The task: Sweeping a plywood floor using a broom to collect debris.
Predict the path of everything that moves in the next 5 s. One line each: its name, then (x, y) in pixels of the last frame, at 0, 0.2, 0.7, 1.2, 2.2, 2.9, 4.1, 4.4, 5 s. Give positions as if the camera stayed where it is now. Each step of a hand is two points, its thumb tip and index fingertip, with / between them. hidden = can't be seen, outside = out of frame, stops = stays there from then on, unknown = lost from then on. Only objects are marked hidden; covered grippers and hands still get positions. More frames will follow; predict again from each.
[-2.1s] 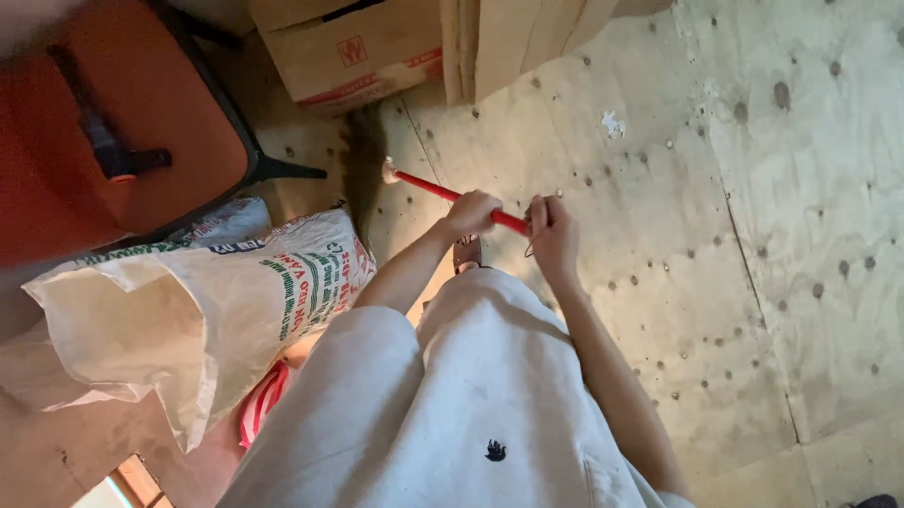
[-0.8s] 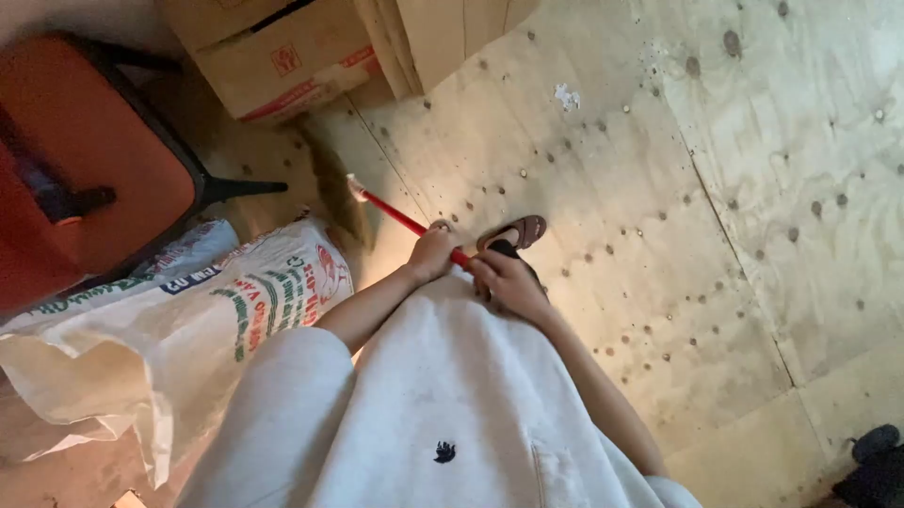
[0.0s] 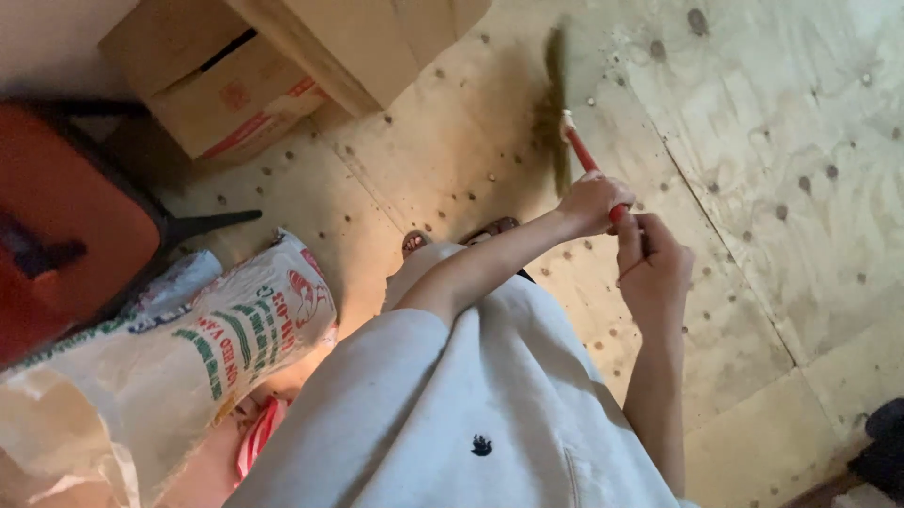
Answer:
grass broom with red handle: (579, 148) (555, 149) (456, 209) (627, 144) (529, 192) (720, 167) (739, 52) (745, 108) (622, 344)
left hand: (620, 212)/(625, 215) (619, 225)/(620, 215) (504, 229)/(500, 227) (632, 196)/(630, 193) (561, 226)/(564, 223) (649, 212)/(650, 217) (655, 130)/(656, 133) (630, 207)/(647, 209) (539, 344)/(534, 353)
right hand: (628, 217)/(615, 234) (728, 219)/(690, 233) (547, 207)/(534, 219) (650, 205)/(644, 219) (649, 199)/(629, 215) (689, 250)/(676, 273) (670, 85)/(665, 115) (725, 167)/(705, 184) (682, 338)/(657, 332)

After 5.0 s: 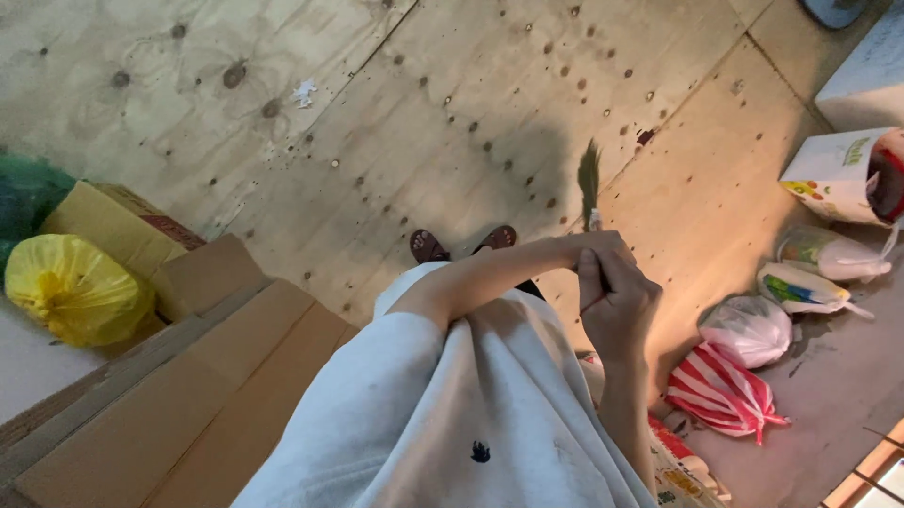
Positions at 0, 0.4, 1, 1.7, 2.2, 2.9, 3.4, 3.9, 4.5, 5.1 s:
grass broom with red handle: (595, 224) (468, 158) (536, 124) (728, 163) (607, 80) (898, 68) outside outside outside outside
left hand: (598, 266)/(608, 268) (498, 228)/(498, 224) (594, 191)/(605, 190) (718, 216)/(695, 223) (615, 175)/(612, 170) (830, 168)/(840, 168) (696, 88)/(697, 86) (637, 30)/(635, 28) (888, 4)/(881, 1) outside
right hand: (591, 251)/(587, 268) (505, 233)/(505, 245) (701, 184)/(683, 208) (776, 183)/(766, 213) (745, 170)/(733, 189) outside (823, 20)/(802, 34) outside outside outside

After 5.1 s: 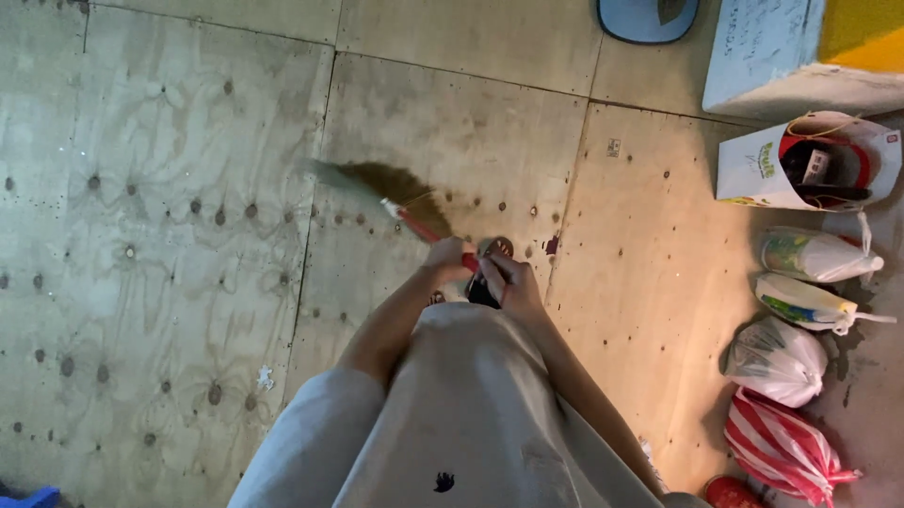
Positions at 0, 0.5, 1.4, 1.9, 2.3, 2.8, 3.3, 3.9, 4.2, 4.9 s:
grass broom with red handle: (415, 226) (413, 211) (542, 15) (338, 77) outside outside outside outside outside outside
left hand: (474, 263)/(470, 265) (502, 244)/(495, 246) (577, 116)/(572, 115) (452, 115)/(446, 110) (518, 19)/(515, 2) outside outside outside outside outside
right hand: (485, 260)/(482, 281) (591, 209)/(583, 232) (555, 82)/(564, 111) (480, 19)/(478, 43) outside outside outside outside outside outside

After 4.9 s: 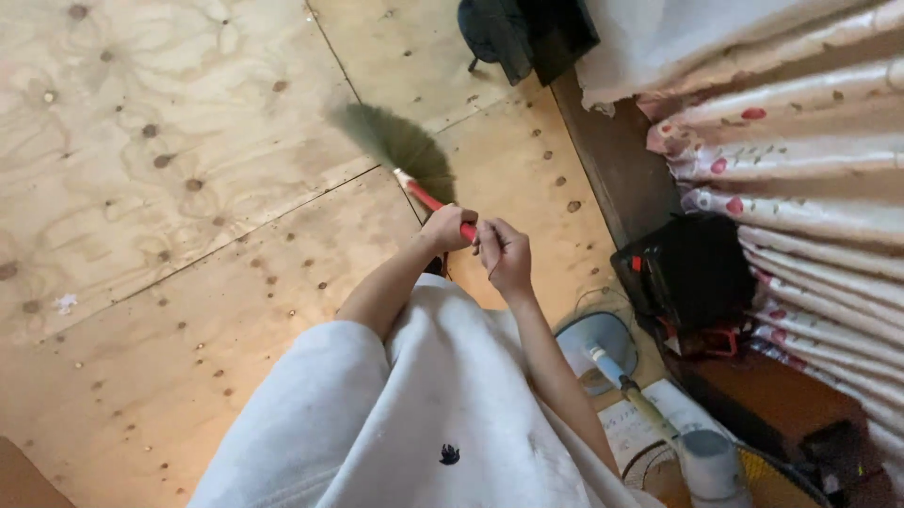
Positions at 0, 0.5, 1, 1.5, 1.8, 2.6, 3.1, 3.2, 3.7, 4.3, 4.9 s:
grass broom with red handle: (424, 196) (394, 180) (462, 79) (461, 75) (391, 102) outside outside outside outside outside outside
left hand: (473, 236)/(468, 232) (492, 217)/(494, 213) (564, 132)/(560, 122) (526, 112)/(524, 107) (489, 125)/(491, 117) outside (326, 14)/(324, 8) outside outside outside outside
right hand: (484, 223)/(475, 243) (563, 186)/(553, 207) (643, 82)/(629, 118) (562, 26)/(555, 63) (547, 30)/(546, 59) outside outside outside outside outside outside

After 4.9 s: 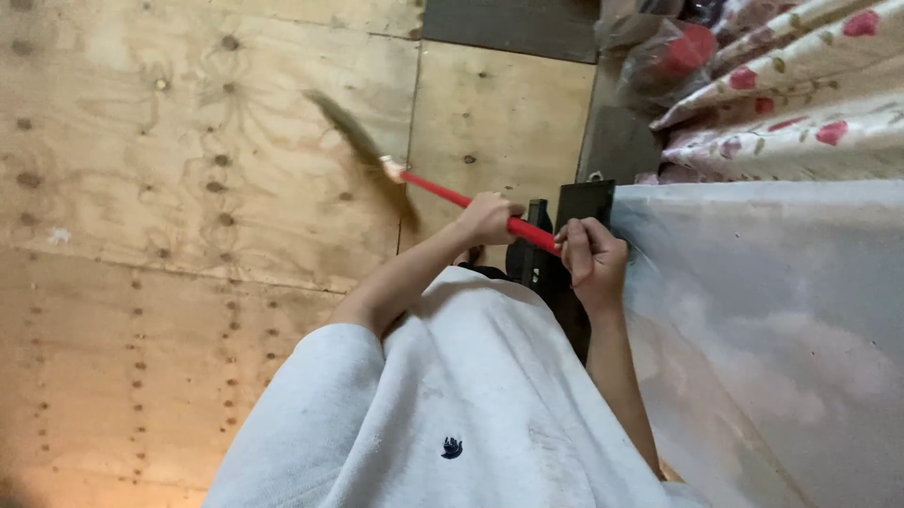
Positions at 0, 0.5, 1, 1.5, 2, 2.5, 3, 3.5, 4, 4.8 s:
grass broom with red handle: (427, 185) (594, 151) (389, 185) (436, 95) outside outside outside outside outside (425, 117)
left hand: (515, 237)/(514, 224) (606, 220)/(605, 217) (471, 223)/(469, 217) (542, 153)/(543, 137) (608, 12)/(604, 11) (427, 37)/(430, 37) outside outside outside (404, 73)/(409, 78)
right hand: (573, 220)/(557, 243) (586, 236)/(577, 257) (521, 193)/(517, 217) (642, 85)/(617, 109) outside outside outside outside outside outside/(319, 6)

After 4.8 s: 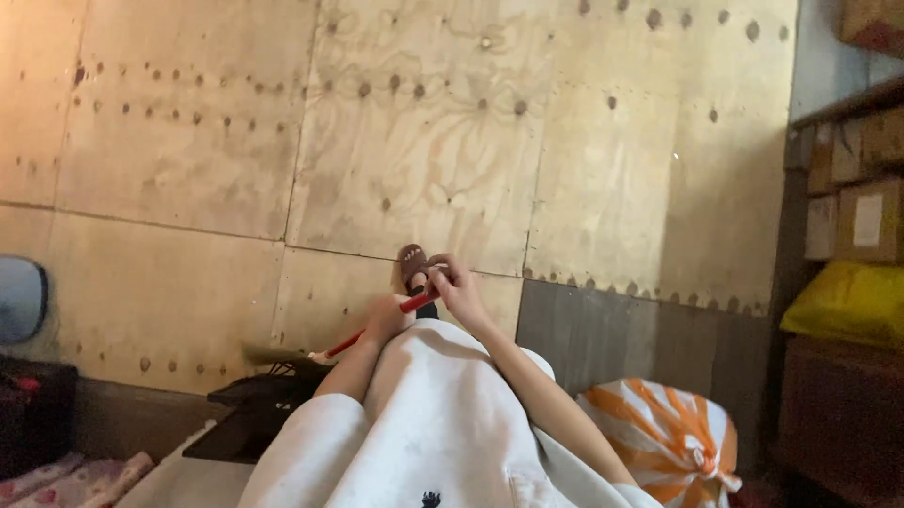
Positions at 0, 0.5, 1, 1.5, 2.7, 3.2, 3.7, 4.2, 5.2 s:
grass broom with red handle: (346, 344) (366, 188) (410, 93) (347, 194) (437, 104) (453, 128) (507, 27) (312, 20) outside
left hand: (409, 312)/(410, 314) (446, 211)/(434, 224) (466, 171)/(469, 170) (425, 204)/(425, 206) (503, 141)/(503, 136) (504, 153)/(500, 153) (507, 107)/(508, 102) (371, 80)/(374, 74) (327, 42)/(323, 34)
right hand: (434, 270)/(427, 262) (448, 194)/(438, 186) (441, 151)/(425, 147) (456, 153)/(445, 162) (545, 83)/(529, 78) (524, 96)/(509, 90) (484, 79)/(477, 72) (356, 38)/(342, 36) outside

